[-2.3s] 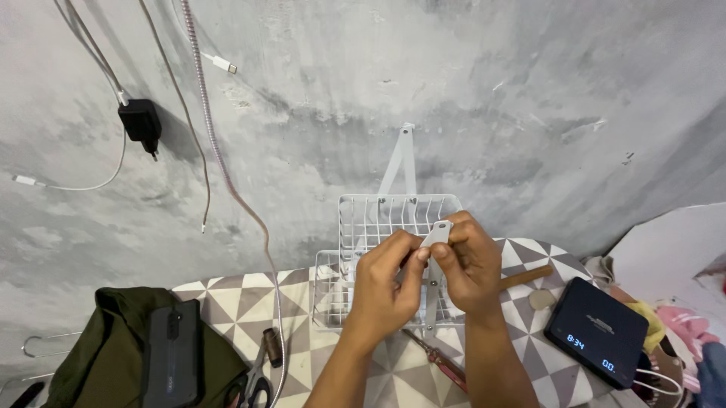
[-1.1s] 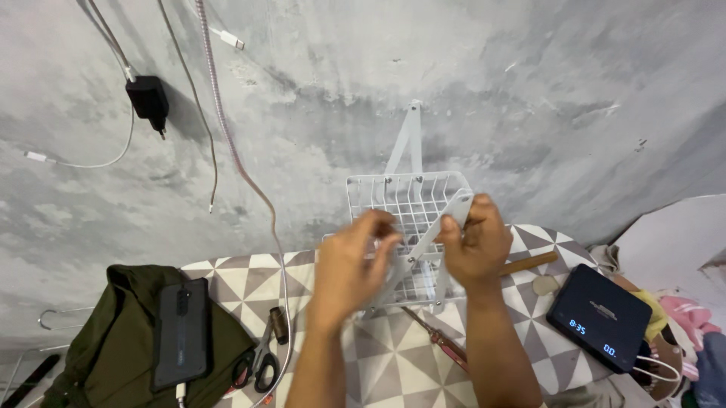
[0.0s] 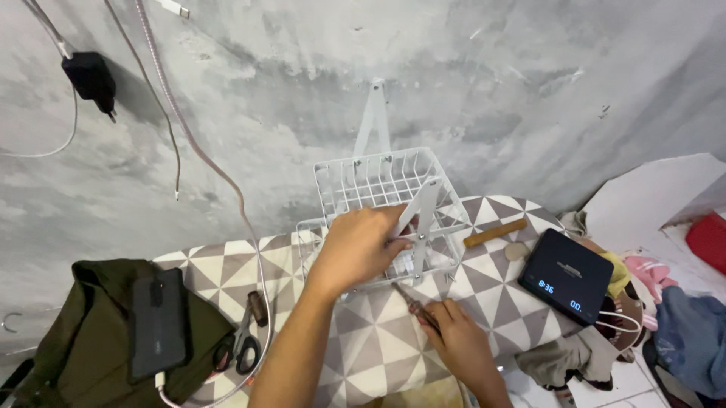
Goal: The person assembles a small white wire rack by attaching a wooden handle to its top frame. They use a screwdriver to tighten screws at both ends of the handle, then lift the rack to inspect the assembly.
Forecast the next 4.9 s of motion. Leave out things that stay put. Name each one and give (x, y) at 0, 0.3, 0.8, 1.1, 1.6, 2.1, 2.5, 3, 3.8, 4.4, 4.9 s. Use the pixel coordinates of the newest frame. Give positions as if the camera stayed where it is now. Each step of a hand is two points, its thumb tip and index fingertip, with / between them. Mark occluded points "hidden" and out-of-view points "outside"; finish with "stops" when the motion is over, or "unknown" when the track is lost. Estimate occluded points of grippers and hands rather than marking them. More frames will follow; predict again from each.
red-handled screwdriver: (420, 312) (425, 312) (478, 273) (482, 272) (481, 273) (481, 274) (475, 276) (476, 277) (480, 276) (484, 273) (439, 313)
left hand: (407, 248)/(403, 225) (414, 229)/(417, 214) (423, 226)/(425, 215) (425, 226)/(426, 217) (424, 226)/(424, 218) (425, 226)/(425, 216) (423, 226)/(422, 219) (420, 228)/(421, 219) (419, 227)/(419, 219) (416, 226)/(419, 219) (426, 206)/(421, 199)
right hand: (421, 323)/(429, 312) (436, 330)/(436, 311) (490, 295)/(490, 278) (493, 293)/(495, 277) (492, 295)/(496, 278) (492, 297)/(499, 280) (490, 293)/(484, 273) (485, 304)/(495, 273) (483, 298)/(482, 277) (500, 291)/(485, 272) (446, 329)/(445, 310)

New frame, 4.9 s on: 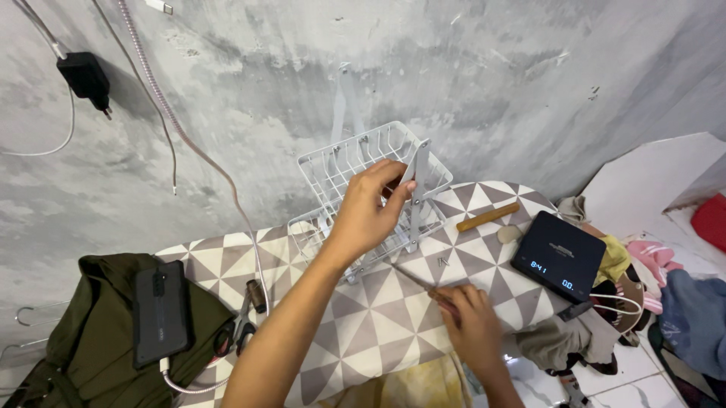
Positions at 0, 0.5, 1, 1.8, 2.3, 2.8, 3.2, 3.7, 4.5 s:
red-handled screwdriver: (433, 292) (423, 287) (423, 287) (423, 287) (423, 287) (423, 287) (423, 287) (431, 292) (455, 268)
left hand: (412, 184)/(407, 177) (407, 178)/(398, 182) (393, 173)/(391, 178) (398, 178)/(397, 176) (399, 181)/(397, 179) stops
right hand: (442, 309)/(441, 291) (443, 237)/(451, 212) (409, 185)/(415, 186) (408, 187)/(413, 190) (406, 188)/(412, 189) (405, 191)/(411, 192) (427, 255)/(442, 232) (452, 317)/(451, 297) (480, 303)/(485, 277)

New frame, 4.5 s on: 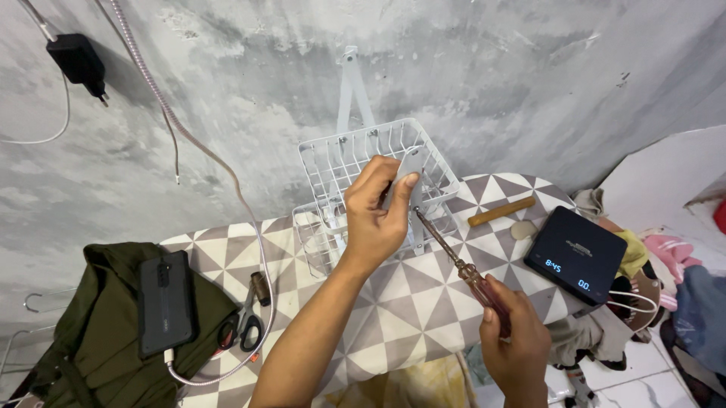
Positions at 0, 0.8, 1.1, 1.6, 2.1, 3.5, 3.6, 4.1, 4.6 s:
left hand: (414, 175)/(408, 178) (418, 177)/(410, 179) (416, 174)/(408, 175) (414, 170)/(401, 172) (417, 175)/(404, 174) (415, 198)/(408, 196) (412, 193)/(389, 196) (413, 179)/(385, 195) (408, 170)/(396, 190)
right hand: (489, 306)/(495, 279) (480, 302)/(493, 278) (464, 308)/(485, 289) (462, 304)/(484, 284) (469, 295)/(490, 269) (466, 291)/(482, 275) stops

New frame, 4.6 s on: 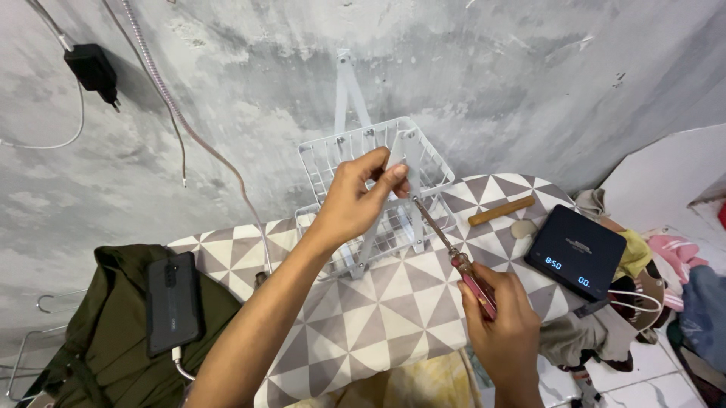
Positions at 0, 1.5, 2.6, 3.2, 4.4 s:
white wire rack: (372, 193) (374, 193) (372, 190) (365, 186) (358, 174)
red-handled screwdriver: (457, 258) (458, 261) (465, 262) (421, 279) (421, 279)
left hand: (405, 166)/(394, 186) (405, 206)/(399, 206) (409, 205)/(409, 193) (397, 167)/(396, 160) (397, 169)/(393, 168)
right hand: (461, 284)/(477, 267) (479, 290)/(489, 265) (479, 292)/(493, 279) (443, 266)/(452, 248) (403, 176)/(410, 166)

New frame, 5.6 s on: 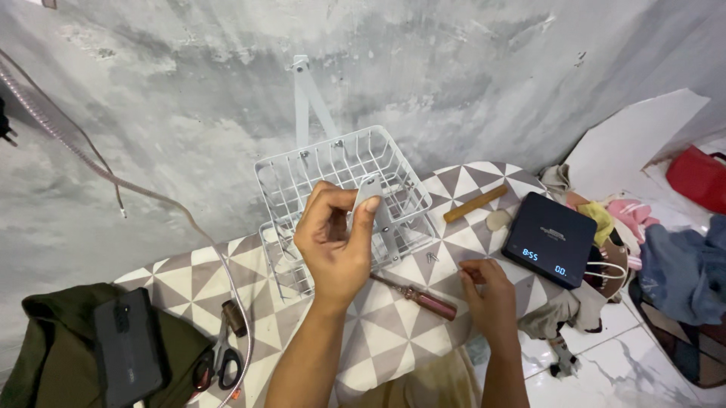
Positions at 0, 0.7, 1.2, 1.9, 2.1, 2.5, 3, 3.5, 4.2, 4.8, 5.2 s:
wooden handle rod: (475, 203) (478, 204) (446, 113) (339, 131) (352, 135) (352, 132) (353, 127) (357, 129) stops
left hand: (375, 201)/(363, 206) (378, 203)/(370, 208) (385, 206)/(376, 210) (396, 208)/(386, 216) stops
right hand: (462, 274)/(463, 264) (463, 221)/(456, 206) (486, 190)/(472, 161) (398, 156)/(367, 149) (406, 157)/(376, 146) (403, 167)/(376, 152) (409, 165)/(376, 152) (409, 166)/(378, 156) (416, 177)/(381, 156) (408, 174)/(376, 157) (409, 173)/(377, 154)

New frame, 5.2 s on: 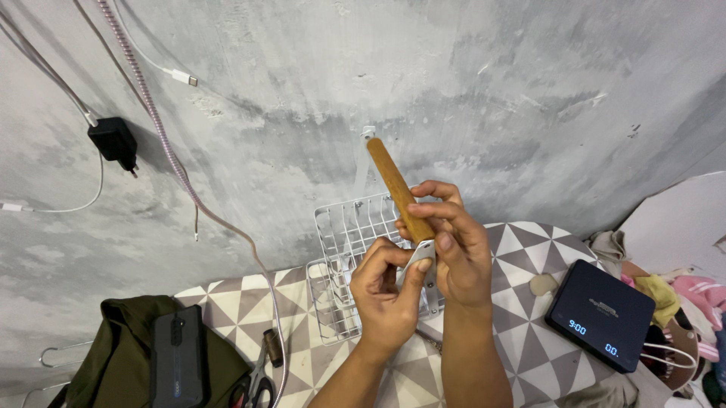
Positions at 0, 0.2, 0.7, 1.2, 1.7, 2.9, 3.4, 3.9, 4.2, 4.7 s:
wooden handle rod: (399, 192) (399, 191) (399, 191) (405, 187) (405, 188) (396, 186) (400, 187) (399, 188) (438, 172) (426, 196)
left hand: (426, 262)/(417, 265) (427, 262)/(418, 266) (425, 262)/(414, 267) (427, 262)/(420, 264) (429, 262)/(401, 214) (428, 251)/(427, 218) (430, 248)/(425, 211) (429, 249)/(422, 215) (425, 249)/(414, 209) (424, 254)/(422, 230)
right hand: (441, 230)/(414, 210) (441, 231)/(414, 211) (430, 241)/(413, 212) (426, 241)/(420, 212) (433, 247)/(424, 215) (450, 219)/(418, 203) (439, 211)/(418, 199) (435, 213)/(414, 205) (462, 204)/(448, 195) (431, 252)/(430, 253)

